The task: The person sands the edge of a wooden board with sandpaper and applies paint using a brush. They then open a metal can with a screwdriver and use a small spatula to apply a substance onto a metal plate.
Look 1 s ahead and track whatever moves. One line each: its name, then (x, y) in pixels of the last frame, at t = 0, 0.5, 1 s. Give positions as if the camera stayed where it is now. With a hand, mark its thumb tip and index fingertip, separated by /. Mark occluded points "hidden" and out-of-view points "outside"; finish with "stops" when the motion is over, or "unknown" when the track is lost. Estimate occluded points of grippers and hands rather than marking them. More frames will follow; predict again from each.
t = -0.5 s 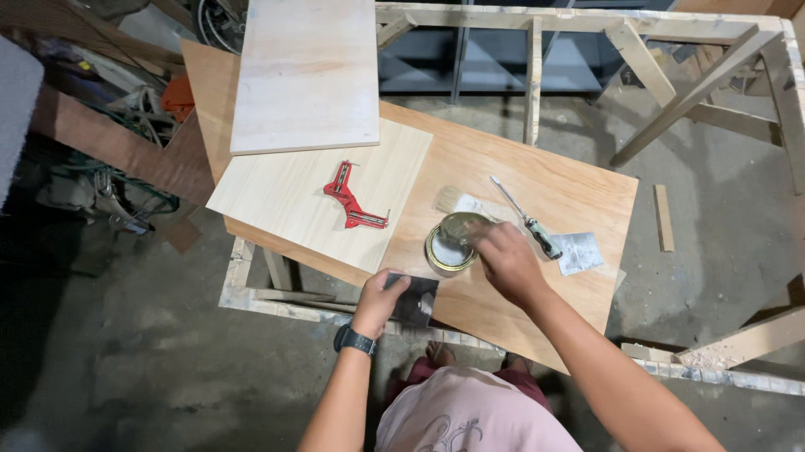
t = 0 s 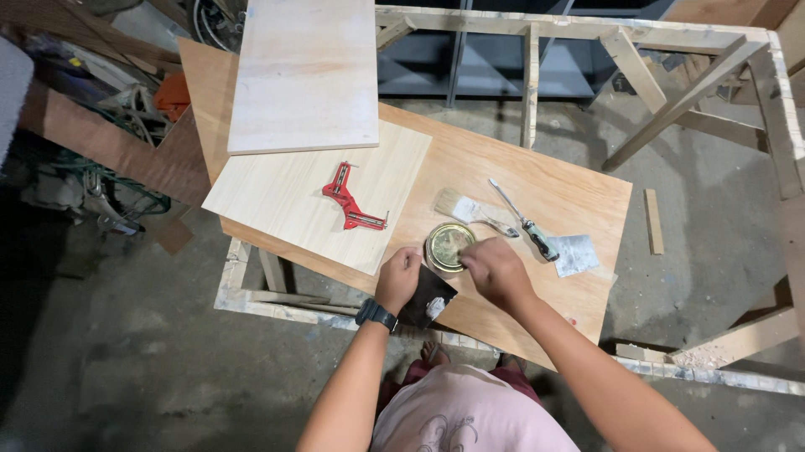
dark metal plate with putty: (429, 299) (435, 295) (425, 326)
left hand: (420, 256)/(420, 259) (440, 256)/(433, 252) (424, 309)/(421, 307)
right hand: (461, 263)/(460, 263) (464, 252)/(469, 238) (514, 284)/(517, 265)

